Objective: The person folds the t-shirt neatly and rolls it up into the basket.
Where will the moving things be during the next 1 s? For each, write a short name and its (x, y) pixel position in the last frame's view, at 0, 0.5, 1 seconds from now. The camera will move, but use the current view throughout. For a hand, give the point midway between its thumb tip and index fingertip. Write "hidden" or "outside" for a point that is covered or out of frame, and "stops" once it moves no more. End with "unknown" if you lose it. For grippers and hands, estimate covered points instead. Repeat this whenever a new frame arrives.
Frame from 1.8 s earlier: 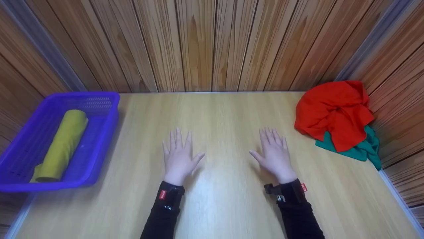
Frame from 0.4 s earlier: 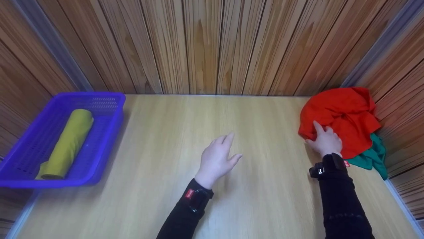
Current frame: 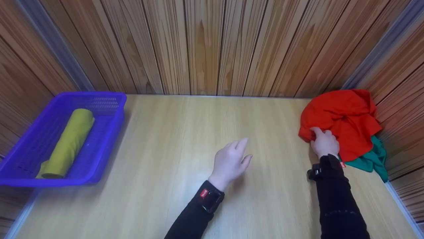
red t-shirt: (341, 121) (342, 122) (357, 119)
right hand: (315, 136) (317, 132) (325, 100)

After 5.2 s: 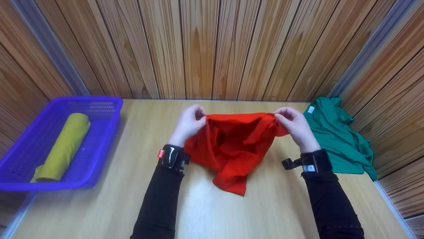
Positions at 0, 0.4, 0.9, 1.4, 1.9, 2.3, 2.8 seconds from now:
red t-shirt: (233, 145) (231, 150) (232, 153) (230, 152) (231, 152) (230, 152) (225, 150)
left hand: (209, 117) (203, 125) (209, 124) (215, 150) (207, 155) (204, 155) (188, 140)
right hand: (278, 114) (270, 120) (267, 123) (243, 168) (239, 179) (243, 173) (271, 150)

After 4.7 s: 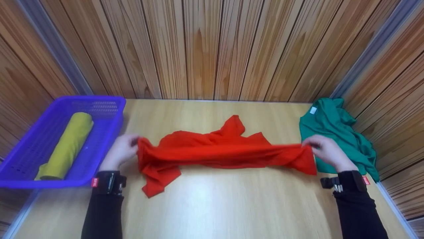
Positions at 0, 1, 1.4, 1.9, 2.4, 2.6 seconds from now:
left hand: (146, 143) (159, 140) (173, 137) (174, 141) (166, 125) (161, 120)
right hand: (308, 147) (289, 144) (269, 138) (264, 141) (270, 132) (276, 126)

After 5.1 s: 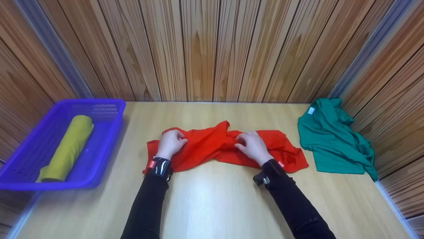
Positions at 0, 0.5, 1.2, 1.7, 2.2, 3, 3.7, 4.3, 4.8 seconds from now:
red t-shirt: (220, 146) (217, 140) (220, 157) (220, 159) (220, 160) (220, 160) (218, 158) (219, 153) (217, 165)
left hand: (188, 139) (179, 120) (178, 167) (175, 176) (171, 171) (169, 180) (152, 162) (132, 150) (149, 148)
right hand: (239, 143) (247, 131) (245, 181) (241, 188) (278, 164) (288, 161) (296, 153) (309, 150) (284, 145)

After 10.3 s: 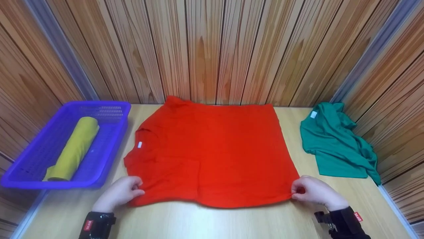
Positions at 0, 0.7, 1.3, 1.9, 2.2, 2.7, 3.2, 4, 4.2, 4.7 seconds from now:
red t-shirt: (213, 154) (214, 154) (214, 154) (214, 154) (214, 150) (213, 146) (214, 142) (217, 138) stops
left hand: (146, 192) (157, 161) (161, 161) (156, 149) (147, 143) (139, 138) (139, 120) (153, 107) (157, 107) (158, 112)
right hand: (295, 197) (301, 194) (302, 190) (305, 186) (306, 182) (306, 173) (303, 145) (294, 133) (294, 133) (291, 132)

